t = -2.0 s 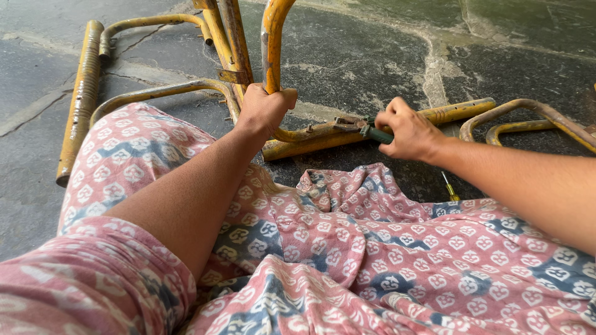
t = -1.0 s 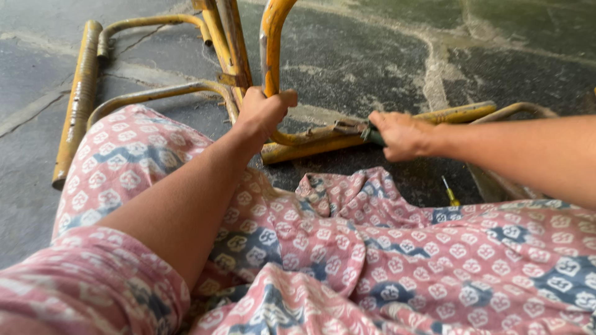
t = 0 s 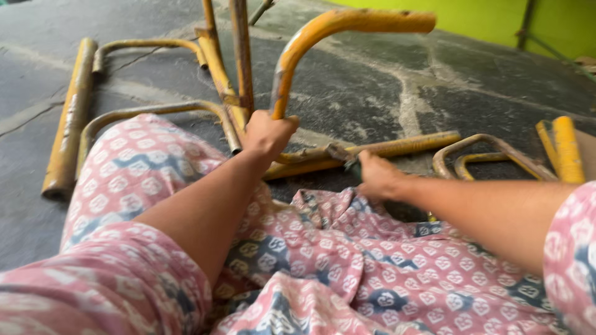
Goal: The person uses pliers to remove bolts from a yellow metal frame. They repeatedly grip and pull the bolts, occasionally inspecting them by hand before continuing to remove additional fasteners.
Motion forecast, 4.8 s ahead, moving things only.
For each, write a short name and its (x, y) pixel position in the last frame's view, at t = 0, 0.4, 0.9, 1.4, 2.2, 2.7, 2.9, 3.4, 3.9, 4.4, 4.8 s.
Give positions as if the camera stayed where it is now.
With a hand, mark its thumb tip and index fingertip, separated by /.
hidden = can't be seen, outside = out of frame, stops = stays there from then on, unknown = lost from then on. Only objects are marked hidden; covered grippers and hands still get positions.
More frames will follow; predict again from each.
green-handled pliers: (353, 165) (361, 155) (361, 160) (380, 189) (378, 190) (378, 190) (379, 191) (376, 188) (366, 188) (351, 201) (351, 201)
left hand: (297, 122)/(286, 133) (295, 120)/(288, 130) (302, 122)/(290, 132) (294, 112)/(286, 126) (282, 119)/(279, 127) (283, 119)/(279, 127) (283, 121)/(280, 128) (283, 123)/(279, 131) (287, 124)/(281, 133) stops
right hand: (362, 187)/(367, 162) (369, 168)/(366, 144) (366, 182)/(373, 162) (385, 203)/(389, 180) (379, 208)/(386, 188) (379, 208)/(386, 189) (379, 209)/(386, 189) (377, 205)/(383, 185) (360, 200)/(374, 194) (322, 146)/(323, 137) (319, 146)/(324, 143)

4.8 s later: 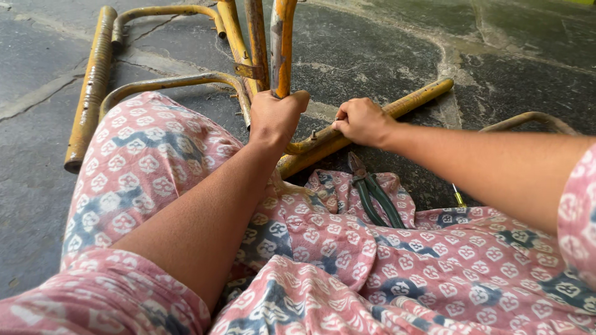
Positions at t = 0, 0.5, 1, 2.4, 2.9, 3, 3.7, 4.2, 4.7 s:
green-handled pliers: (367, 185) (364, 182) (395, 166) (398, 146) (399, 139) (396, 142) (380, 140) (381, 127) (379, 124)
yellow metal frame with curved tube and crossbar: (296, 148) (297, 146) (291, 143) (287, 133) (285, 132) (285, 132) (288, 132) stops
left hand: (301, 98)/(296, 111) (298, 96)/(294, 107) (288, 91)/(282, 96) (281, 58)/(267, 61) (280, 55)/(265, 61) (280, 55)/(266, 61) (284, 57)/(274, 62) (288, 58)/(274, 63) (290, 58)/(281, 69)
right hand: (333, 125)/(339, 122) (351, 204)/(387, 183) (393, 156)/(387, 171) (395, 152)/(399, 176) (392, 151)/(389, 163) (391, 152)/(390, 171) (380, 162)/(392, 152) (390, 150)/(396, 143) (390, 146)/(394, 141)

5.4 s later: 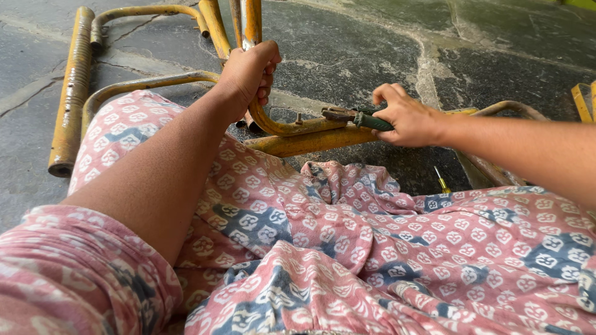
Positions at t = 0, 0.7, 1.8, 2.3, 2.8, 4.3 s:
green-handled pliers: (366, 120) (372, 127) (394, 158) stops
yellow metal frame with curved tube and crossbar: (280, 129) (285, 128) (309, 125) (340, 137) stops
long rusty bolt with yellow nut: hidden hidden (507, 158) (495, 94) (385, 93) (383, 103)
left hand: (277, 55)/(264, 69) (277, 56)/(265, 67) (276, 89)/(264, 86) (282, 115)/(261, 127) (365, 68)/(360, 79) (357, 89)/(359, 94)
right hand: (376, 137)/(380, 134) (381, 145)/(385, 142) (517, 175)/(515, 164) (509, 101)/(509, 101) (410, 101)/(422, 65) (409, 113)/(420, 92)

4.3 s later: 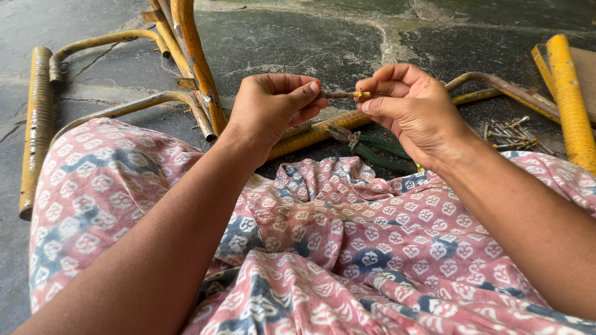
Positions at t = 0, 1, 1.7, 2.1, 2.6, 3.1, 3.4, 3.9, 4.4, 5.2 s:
long rusty bolt with yellow nut: (342, 95) (341, 97) (343, 98) (341, 99) (342, 101) (342, 103) (343, 107) (349, 110) (351, 110) (372, 100)
left hand: (313, 85)/(318, 89) (315, 88)/(318, 88) (315, 88)/(318, 87) (314, 90)/(317, 88) (313, 93)/(316, 90) (313, 94)/(317, 92) (314, 99)/(317, 97) (322, 101)/(325, 99) (325, 101)/(327, 100) (350, 102)/(348, 89)
right hand: (367, 100)/(374, 78) (365, 97)/(368, 82) (370, 91)/(371, 83) (367, 97)/(374, 78) (375, 93)/(378, 81) (371, 108)/(372, 85) (373, 100)/(370, 95) (377, 89)/(365, 119) (366, 118)/(359, 106) (394, 102)/(385, 108)

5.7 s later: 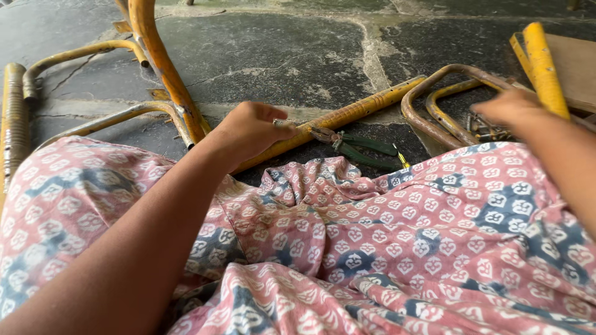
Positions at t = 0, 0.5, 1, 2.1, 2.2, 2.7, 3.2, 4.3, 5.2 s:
green-handled pliers: (353, 146) (337, 147) (301, 127) (314, 128) (313, 133) (315, 124) (314, 116) (318, 118) (309, 150)
yellow metal frame with curved tube and crossbar: (199, 132) (219, 153) (208, 151) (179, 170) (178, 169) (181, 170) (177, 171) (162, 174) (180, 166)
left hand: (292, 131)/(282, 117) (206, 125)/(189, 139) (194, 64)/(196, 87) (194, 67)/(194, 92) (194, 67)/(195, 95) (197, 69)/(197, 93) (198, 70)/(197, 95) (209, 77)/(197, 99) (191, 80)/(191, 98)
right hand: (471, 112)/(493, 112) (352, 166)/(354, 153) (321, 141)/(329, 133) (341, 145)/(346, 133) (336, 150)/(340, 138) (338, 137)/(344, 131) (340, 123)/(338, 120) (346, 127)/(339, 127) (338, 126)/(341, 115)

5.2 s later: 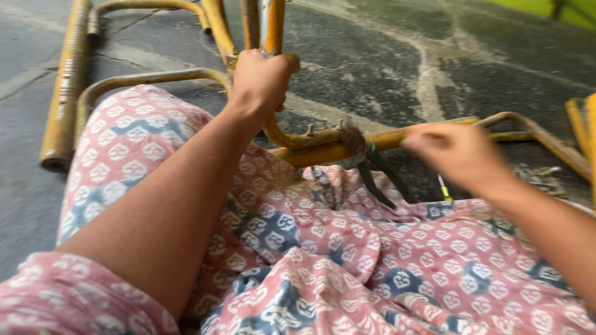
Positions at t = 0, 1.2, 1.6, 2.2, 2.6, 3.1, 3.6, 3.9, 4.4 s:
green-handled pliers: (369, 161) (359, 201) (358, 199) (358, 199) (366, 199) (414, 148) (383, 144) (378, 137) (381, 137)
yellow metal frame with curved tube and crossbar: (292, 141) (296, 143) (297, 142) (297, 142) (295, 143) (294, 141) (295, 142) (294, 142) (276, 131)
left hand: (290, 63)/(282, 80) (299, 65)/(292, 77) (300, 66)/(293, 78) (300, 63)/(292, 77) (299, 63)/(292, 77) (296, 63)/(289, 74) (295, 65)/(290, 75) (289, 71)/(284, 81) (353, 117)/(346, 97)
right hand: (409, 146)/(412, 137) (381, 225)/(365, 184) (382, 225)/(371, 204) (380, 222)/(364, 199) (391, 212)/(393, 198) (429, 175)/(422, 180) (399, 172)/(405, 163) (408, 162)/(405, 152) (416, 161)/(392, 144)

